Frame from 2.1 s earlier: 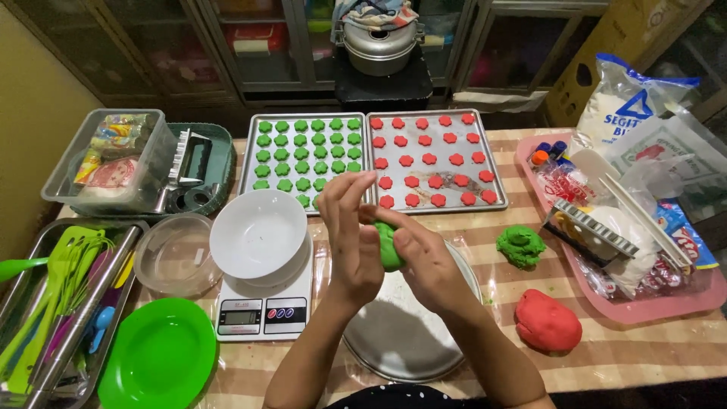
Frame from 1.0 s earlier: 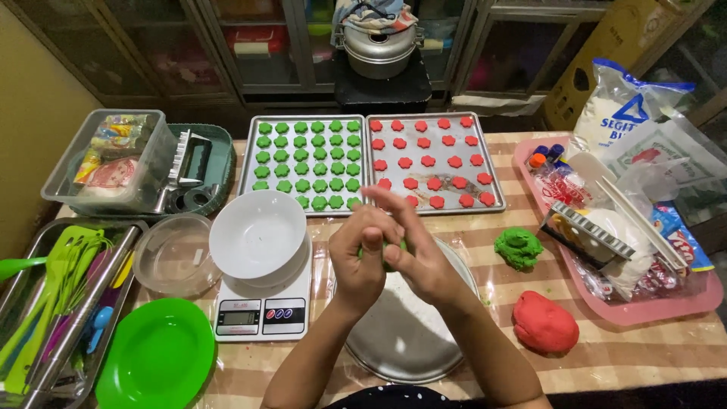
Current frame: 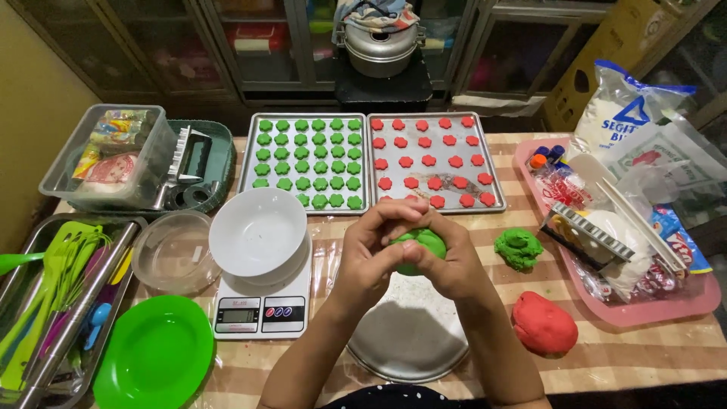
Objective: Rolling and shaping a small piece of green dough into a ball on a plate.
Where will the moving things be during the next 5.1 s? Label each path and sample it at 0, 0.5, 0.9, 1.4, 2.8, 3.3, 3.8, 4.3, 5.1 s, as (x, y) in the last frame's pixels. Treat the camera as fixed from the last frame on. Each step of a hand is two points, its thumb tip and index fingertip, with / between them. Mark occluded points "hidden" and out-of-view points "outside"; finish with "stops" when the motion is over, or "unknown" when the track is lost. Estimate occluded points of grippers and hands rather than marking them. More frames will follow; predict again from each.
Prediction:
small green dough ball: (417, 250) (417, 266) (406, 257) (394, 261) (423, 276) (396, 259) (413, 243) (407, 255) (404, 246)
left hand: (418, 248)/(418, 218) (448, 270)/(453, 223) (401, 230)/(418, 200) (387, 270)/(367, 185) (469, 284)/(455, 253) (344, 221)/(355, 205) (401, 324)/(370, 269) (401, 334)/(366, 274) (202, 354)/(162, 340)
right hand: (397, 248)/(389, 231) (457, 234)/(416, 220) (397, 265)/(430, 212) (405, 272)/(371, 238) (474, 220)/(459, 159) (366, 247)/(361, 249) (402, 249)/(400, 231) (401, 258)/(397, 237) (396, 261)/(392, 242)

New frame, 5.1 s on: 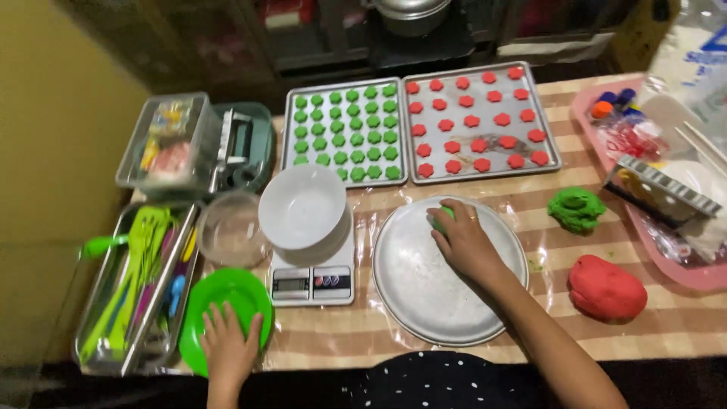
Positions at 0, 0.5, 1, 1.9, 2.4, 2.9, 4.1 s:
small green dough ball: (443, 218) (452, 223) (484, 212) (479, 212) (475, 214) (449, 261) (441, 218)
left hand: (258, 318)/(225, 304) (186, 298)/(205, 316) (467, 218)/(476, 220) (476, 283)/(474, 243) (484, 311)/(475, 264) (449, 212)/(479, 208) (455, 208)/(468, 178)
right hand: (434, 233)/(430, 214) (442, 227)/(439, 207) (501, 196)/(480, 193) (492, 202)/(482, 194) (484, 203)/(477, 195) (453, 237)/(444, 248) (479, 212)/(454, 178)

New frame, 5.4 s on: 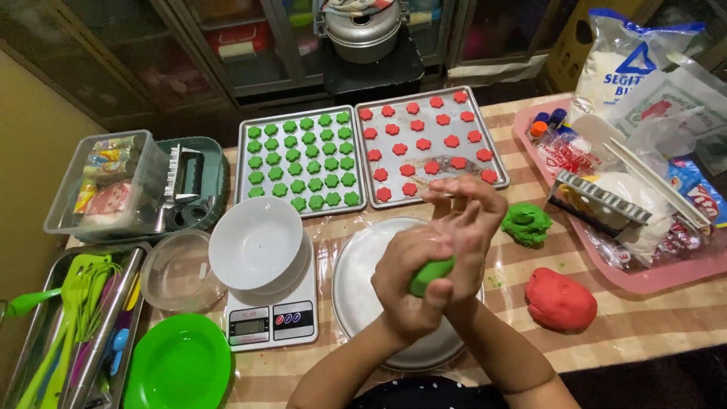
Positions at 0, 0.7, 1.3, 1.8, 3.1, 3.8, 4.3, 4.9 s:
small green dough ball: (431, 275) (360, 243) (410, 252) (364, 261) (362, 250) (407, 269) (388, 261) (370, 272)
left hand: (443, 282)/(448, 255) (310, 208)/(328, 175) (378, 225)/(411, 238) (322, 234)/(312, 203) (308, 202)/(336, 240) (374, 253)/(412, 200) (406, 266)/(418, 241) (326, 254)/(315, 175)
right hand: (434, 245)/(419, 209) (336, 258)/(332, 221) (415, 263)/(430, 189) (351, 256)/(340, 200) (346, 272)/(354, 207) (432, 233)/(408, 266) (401, 253)/(384, 211) (382, 261)/(349, 214)

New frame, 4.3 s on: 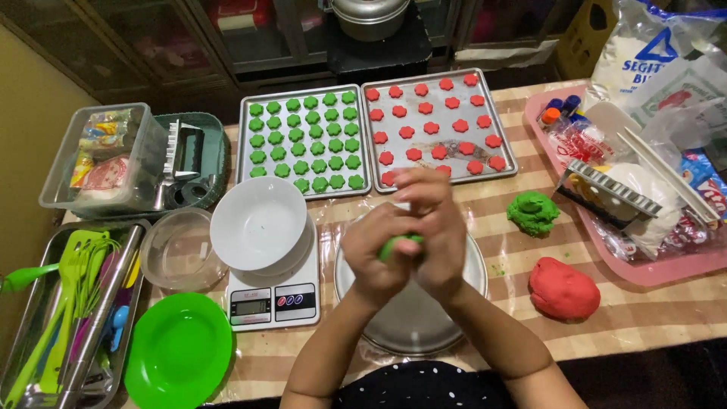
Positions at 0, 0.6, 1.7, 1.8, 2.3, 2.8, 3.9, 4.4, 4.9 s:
small green dough ball: (400, 248) (382, 259) (396, 254) (368, 235) (435, 249) (402, 298) hidden (400, 228) (412, 217)
left hand: (419, 253)/(430, 228) (339, 239)/(326, 156) (364, 217)/(368, 221) (367, 222)/(374, 218) (437, 279)/(458, 201) (356, 264)/(393, 285) (420, 308)/(371, 253) stops
right hand: (417, 241)/(397, 196) (393, 247)/(361, 199) (432, 239)/(403, 156) (373, 246)/(363, 171) (429, 258)/(428, 187) (401, 262)/(383, 169) (367, 214)/(372, 208) (381, 218)/(396, 217) (398, 201)/(401, 179)

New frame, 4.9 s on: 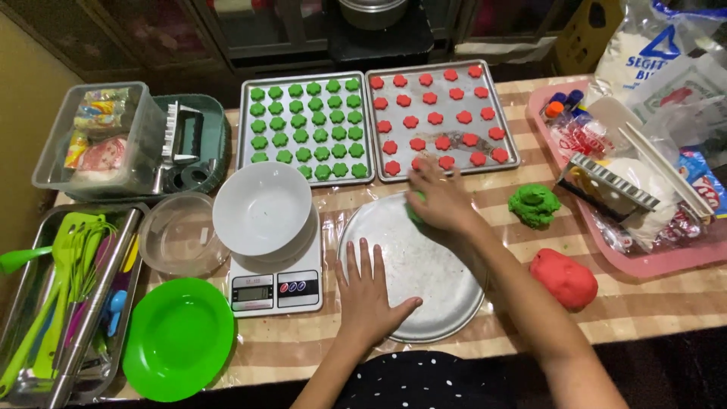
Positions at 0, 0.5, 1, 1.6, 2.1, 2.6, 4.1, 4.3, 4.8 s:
small green dough ball: (417, 209) (419, 225) (419, 222) (420, 217) (409, 218) (397, 219) (430, 216) (404, 210) (403, 212)
right hand: (404, 193)/(406, 171) (400, 236)/(413, 219) (393, 215)/(395, 210) (406, 227)/(415, 208) (384, 218)/(379, 200) (384, 227)/(374, 207) (414, 227)/(432, 213) (395, 213)/(389, 199) (383, 215)/(375, 210)

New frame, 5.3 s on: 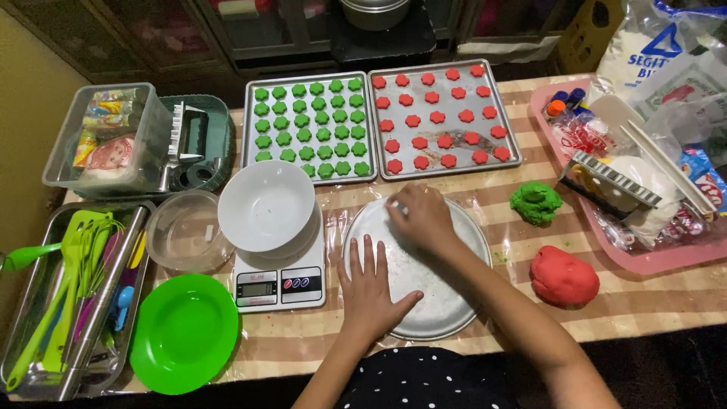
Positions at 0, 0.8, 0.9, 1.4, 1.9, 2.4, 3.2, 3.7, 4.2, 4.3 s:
small green dough ball: (403, 210) (420, 228) (423, 230) hidden hidden hidden hidden hidden (432, 221) (409, 225)
right hand: (387, 209)/(388, 203) (393, 251)/(384, 220) (413, 236)/(418, 208) (390, 256)/(381, 226) (360, 241)/(357, 204) (370, 208)/(372, 178) (380, 246)/(373, 215) (363, 218)/(361, 191) (414, 205)/(415, 186) (388, 226)/(388, 200)

